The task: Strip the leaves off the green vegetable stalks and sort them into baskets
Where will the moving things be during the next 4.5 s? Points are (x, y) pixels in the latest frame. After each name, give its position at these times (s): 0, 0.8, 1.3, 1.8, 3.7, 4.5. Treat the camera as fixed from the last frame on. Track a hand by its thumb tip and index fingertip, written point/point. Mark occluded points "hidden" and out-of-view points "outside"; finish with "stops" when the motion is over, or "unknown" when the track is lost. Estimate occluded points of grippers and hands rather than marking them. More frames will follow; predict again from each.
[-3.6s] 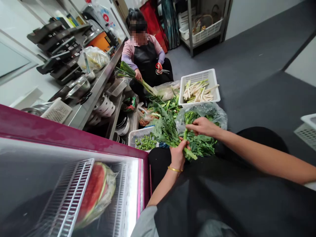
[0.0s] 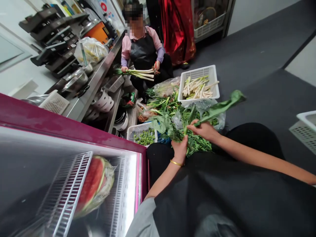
bunch of leafy green stalks: (179, 129) (182, 139) (190, 134) (183, 136) (202, 120) (171, 127)
left hand: (187, 135)/(183, 133) (187, 134)/(186, 137) (191, 134)/(193, 136) unknown
right hand: (188, 126)/(192, 131) (188, 132)/(192, 134) (193, 127)/(192, 128) (191, 137)/(190, 136) (238, 117)/(233, 120) (185, 143)/(184, 144)

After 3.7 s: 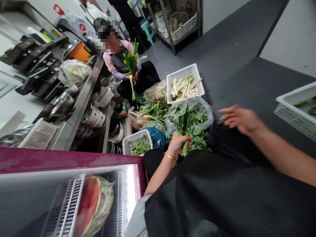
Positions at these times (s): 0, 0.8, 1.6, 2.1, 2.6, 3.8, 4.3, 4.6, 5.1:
bunch of leafy green stalks: (184, 125) (157, 136) (159, 134) (162, 137) (159, 138) (165, 135) (166, 135) (173, 135) (173, 136)
left hand: (191, 139)/(189, 137) (163, 140)/(160, 135) (175, 142)/(171, 140) (166, 143)/(167, 135) (160, 142)/(162, 138) (165, 138)/(167, 136) (173, 138)/(176, 137) (173, 136)/(178, 137) (172, 135)/(176, 139)
right hand: (213, 117)/(212, 119) (170, 150)/(171, 151) (176, 148)/(169, 142) (174, 134)/(175, 135) (172, 148)/(174, 145) (168, 132)/(173, 134) (178, 130)/(182, 135) unknown

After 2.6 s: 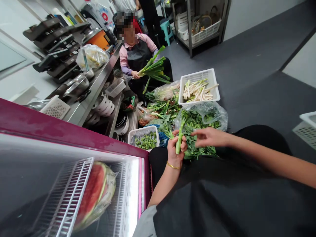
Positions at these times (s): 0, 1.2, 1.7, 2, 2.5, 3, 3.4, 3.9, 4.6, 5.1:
bunch of leafy green stalks: (178, 132) (184, 129) (185, 130) (192, 132) (193, 132) (188, 132) (189, 131) (185, 136) (191, 140) (190, 141)
left hand: (179, 136)/(180, 133) (185, 132)/(186, 132) (195, 134)/(195, 134) (192, 132)/(197, 134) (193, 131)/(195, 136) (190, 134)/(189, 134) (192, 137)/(188, 135) (189, 135)/(183, 133) (194, 137)/(189, 135) (190, 135)/(195, 138)
right hand: (193, 144)/(193, 142) (190, 126)/(194, 130) (200, 127)/(201, 133) unknown

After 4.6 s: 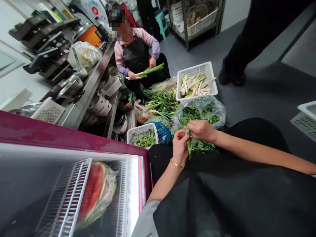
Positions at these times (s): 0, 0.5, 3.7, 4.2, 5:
bunch of leafy green stalks: (188, 137) (187, 138) hidden (190, 112) (185, 113)
clear plastic bag of greens: (200, 113) (200, 113) (207, 102) (204, 107) (202, 111)
left hand: (190, 134)/(186, 132) (187, 132)/(192, 134) (197, 113)/(195, 112) (190, 109)/(190, 109) (188, 113)/(188, 116)
right hand: (185, 127)/(191, 132) (184, 125)/(190, 129) (213, 101)/(218, 100) (202, 119)/(203, 119) (192, 117)/(187, 116)

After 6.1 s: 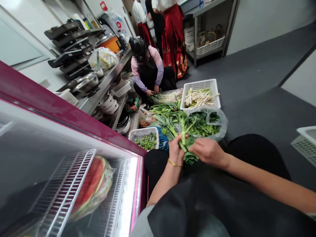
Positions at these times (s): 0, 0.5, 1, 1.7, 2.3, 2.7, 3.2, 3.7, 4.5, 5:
bunch of leafy green stalks: (180, 132) (179, 131) (180, 132) (185, 133) (182, 132) (186, 130) (187, 131) (187, 135) (181, 140) (205, 133)
left hand: (184, 136)/(181, 135) (181, 135)/(178, 134) (186, 136)/(182, 135) (188, 142)/(187, 139) (190, 140)/(187, 137) (194, 141)/(190, 137) (197, 142)/(191, 138) (191, 139)/(188, 138) (185, 143)/(185, 143) (205, 142)/(205, 139)
right hand: (192, 146)/(196, 149) (192, 154)/(191, 155) unknown

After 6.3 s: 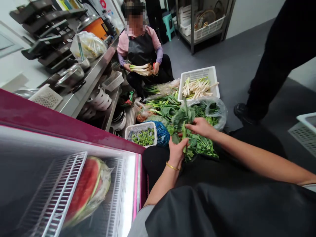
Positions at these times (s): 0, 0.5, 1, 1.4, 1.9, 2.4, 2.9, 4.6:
bunch of leafy green stalks: (181, 130) (188, 136) (181, 135) (180, 134) (181, 134) (181, 132) (181, 134) (179, 138)
left hand: (188, 138)/(182, 132) (186, 138)/(189, 136) (181, 140)/(181, 136) (182, 138)/(182, 138) (184, 138)/(182, 134) (188, 140)/(183, 136) (183, 137)/(184, 136) (178, 136)/(180, 140)
right hand: (184, 128)/(188, 133) (192, 129)/(191, 133) unknown

